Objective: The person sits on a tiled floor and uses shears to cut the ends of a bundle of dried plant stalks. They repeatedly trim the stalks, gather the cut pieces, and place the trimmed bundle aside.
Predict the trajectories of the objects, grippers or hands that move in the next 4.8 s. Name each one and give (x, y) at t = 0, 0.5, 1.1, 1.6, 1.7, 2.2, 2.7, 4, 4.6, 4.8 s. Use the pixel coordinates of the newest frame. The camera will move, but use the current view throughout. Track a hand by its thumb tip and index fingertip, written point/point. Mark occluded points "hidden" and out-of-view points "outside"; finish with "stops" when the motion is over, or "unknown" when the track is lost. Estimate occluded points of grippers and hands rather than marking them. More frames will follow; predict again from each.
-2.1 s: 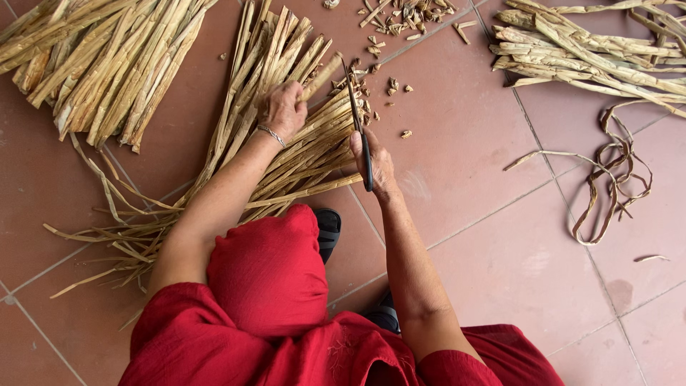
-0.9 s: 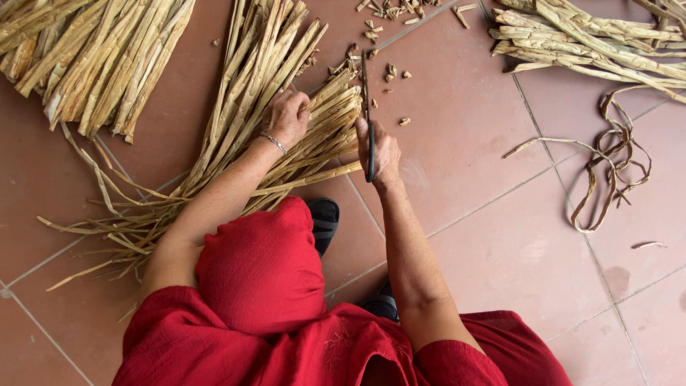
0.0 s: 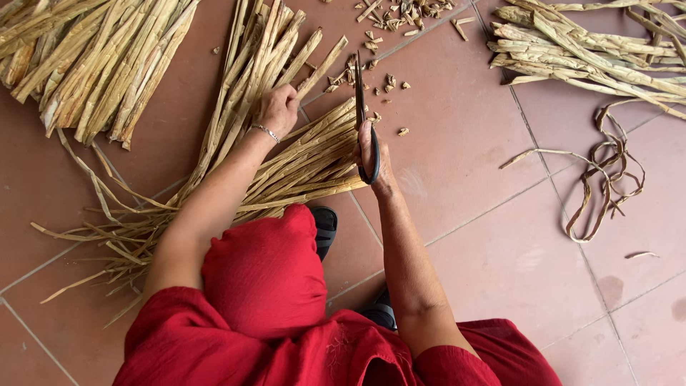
black-handled shears: (362, 123) (369, 119) (366, 119) (367, 123) (369, 123) (372, 113) (357, 116) (363, 117) (356, 119) (361, 117)
left hand: (298, 100)/(296, 102) (312, 118)/(313, 117) (315, 125)/(316, 124) (318, 125)/(316, 124) (317, 128)/(316, 128) (293, 94)/(290, 89) (309, 107)/(299, 98) (280, 97)/(271, 88) (285, 109)/(284, 103) (289, 115)/(290, 110)
right hand: (364, 112)/(352, 141) (372, 113)/(359, 133) (366, 114)/(356, 120) (369, 114)/(355, 125) (375, 112)/(359, 121) (375, 106)/(356, 111) (361, 110)/(347, 139) (363, 111)/(352, 123) (358, 111)/(348, 140) (360, 111)/(354, 129)

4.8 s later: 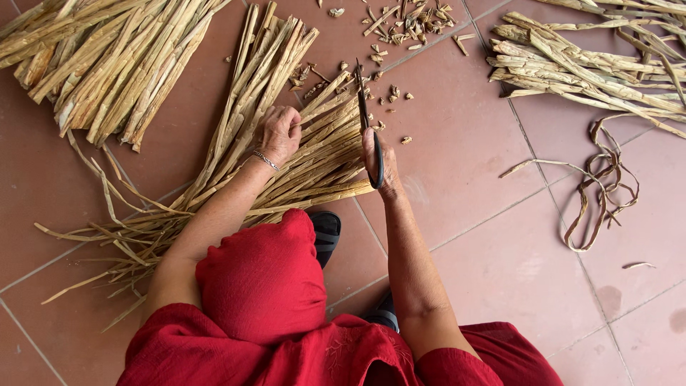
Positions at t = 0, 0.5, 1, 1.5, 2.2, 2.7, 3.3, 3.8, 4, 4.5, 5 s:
black-handled shears: (367, 127) (377, 124) (358, 131) (363, 129) (363, 127) (366, 130) (349, 141) (359, 128) (365, 127) stops
left hand: (295, 124)/(297, 119) (303, 117)/(297, 116) (280, 87)/(274, 81) (310, 124)/(308, 115) (321, 121)/(316, 115) (320, 125)/(314, 120) (280, 94)/(272, 81) (299, 112)/(296, 113) (304, 124)/(303, 122) (310, 134)/(309, 131) (306, 131)/(307, 129)
right hand: (366, 121)/(359, 139) (375, 118)/(365, 128) (359, 130)/(351, 139) (361, 127)/(359, 119) (361, 127)/(361, 118) (366, 128)/(354, 137) (349, 135)/(337, 147) (361, 123)/(346, 139) (368, 120)/(352, 130) (370, 121)/(358, 132) (377, 120)/(354, 120)

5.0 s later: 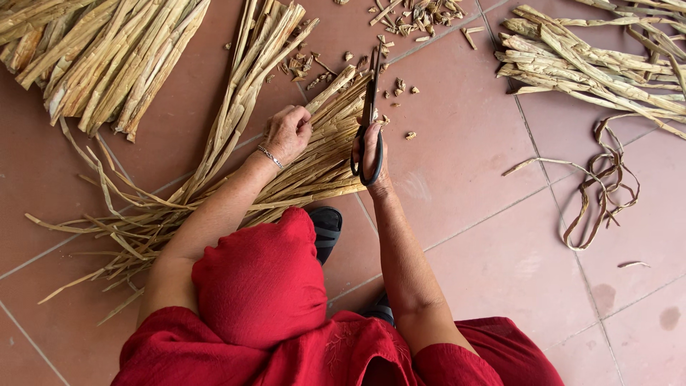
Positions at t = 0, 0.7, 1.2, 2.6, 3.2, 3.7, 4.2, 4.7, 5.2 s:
black-handled shears: (370, 118) (414, 115) (357, 129) (360, 128) (350, 144) (357, 134) (360, 132) (384, 127) (341, 141)
left hand: (306, 123)/(306, 121) (299, 126)/(298, 130) (293, 103)/(288, 111) (313, 121)/(310, 125) (307, 115)/(303, 111) (308, 120)/(304, 116) (316, 121)/(312, 116) (317, 118)/(313, 114) (311, 125)/(304, 128)
right hand: (378, 115)/(354, 114) (422, 106)/(391, 113) (359, 122)/(344, 132) (362, 122)/(351, 130) (352, 138)/(339, 147) (359, 130)/(344, 134) (360, 133)/(353, 136) (384, 123)/(372, 132) (341, 134)/(333, 149)

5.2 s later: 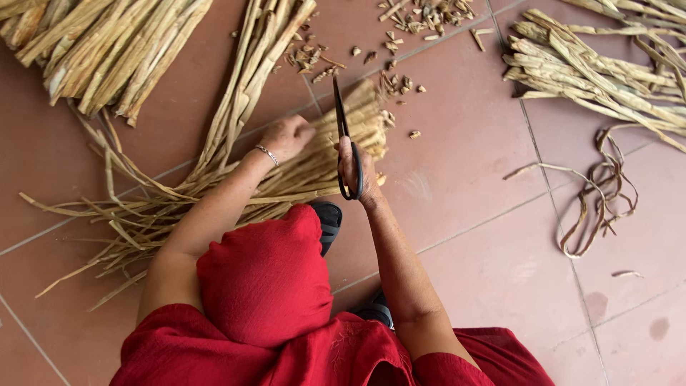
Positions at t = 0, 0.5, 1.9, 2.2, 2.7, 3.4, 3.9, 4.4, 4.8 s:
black-handled shears: (345, 139) (346, 147) (375, 134) (366, 136) (367, 130) (369, 130) (355, 136) (362, 130) (372, 123)
left hand: (314, 121)/(307, 124) (259, 60)/(249, 56) (295, 71)/(290, 67) (275, 60)/(269, 56) (310, 111)/(308, 113) (326, 123)/(322, 121) (297, 92)/(292, 97) (289, 91)/(284, 92) (308, 128)/(306, 126)
right hand: (346, 132)/(336, 146) (347, 139)/(334, 154) (376, 131)/(361, 139) (368, 134)/(355, 135) (370, 130)/(365, 120) (368, 127)/(359, 133) (362, 125)/(340, 140) (365, 128)/(349, 133) (372, 123)/(360, 132)

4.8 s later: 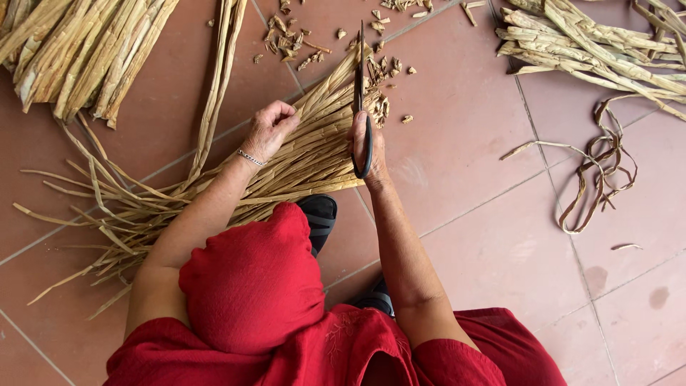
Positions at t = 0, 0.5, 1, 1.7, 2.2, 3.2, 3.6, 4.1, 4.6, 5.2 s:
black-handled shears: (361, 109) (356, 111) (361, 106) (344, 113) (424, 86) (355, 113) (366, 109) (368, 111) (367, 111) (354, 109)
left hand: (297, 118)/(295, 117) (299, 121)/(299, 119) (302, 118)/(300, 114) (316, 95)/(316, 99) (308, 104)/(309, 102) (279, 84)/(282, 86) (298, 115)/(301, 121) (300, 120)/(302, 127) (229, 60)/(213, 48) (277, 106)/(285, 109)
right hand: (362, 110)/(350, 119) (356, 110)/(349, 115) (362, 110)/(353, 110) (344, 118)/(339, 117) (430, 86)/(400, 87) (361, 117)/(345, 117) (371, 113)/(354, 106) (369, 112)/(354, 118) (371, 110)/(354, 116) (359, 114)/(350, 101)

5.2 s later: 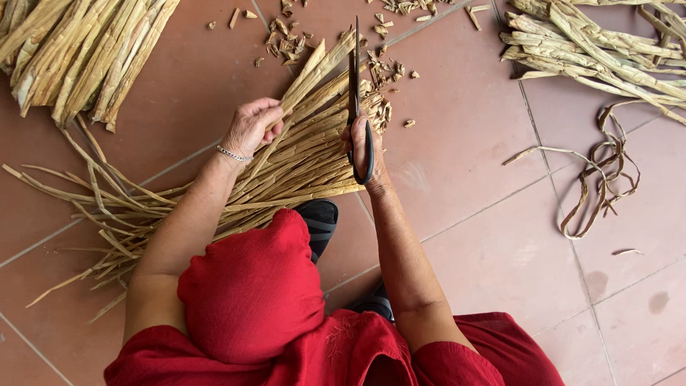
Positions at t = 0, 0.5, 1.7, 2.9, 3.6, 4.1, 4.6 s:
black-handled shears: (357, 113) (360, 111) (441, 112) (479, 197) stops
bundle of dried plant stalks: (273, 169) (272, 170) (254, 171) (229, 85) (480, 74) (475, 99) (445, 103)
left hand: (280, 109)/(288, 112) (292, 123)/(298, 129) (276, 210)/(249, 147) (268, 79)/(278, 64) (487, 52)/outside unknown
right hand: (361, 118)/(352, 104) (360, 116)/(349, 118) (432, 136)/(451, 114) (304, 127)/(322, 34) (428, 51)/(438, 31) (435, 60)/(463, 29) (397, 83)/(439, 38)

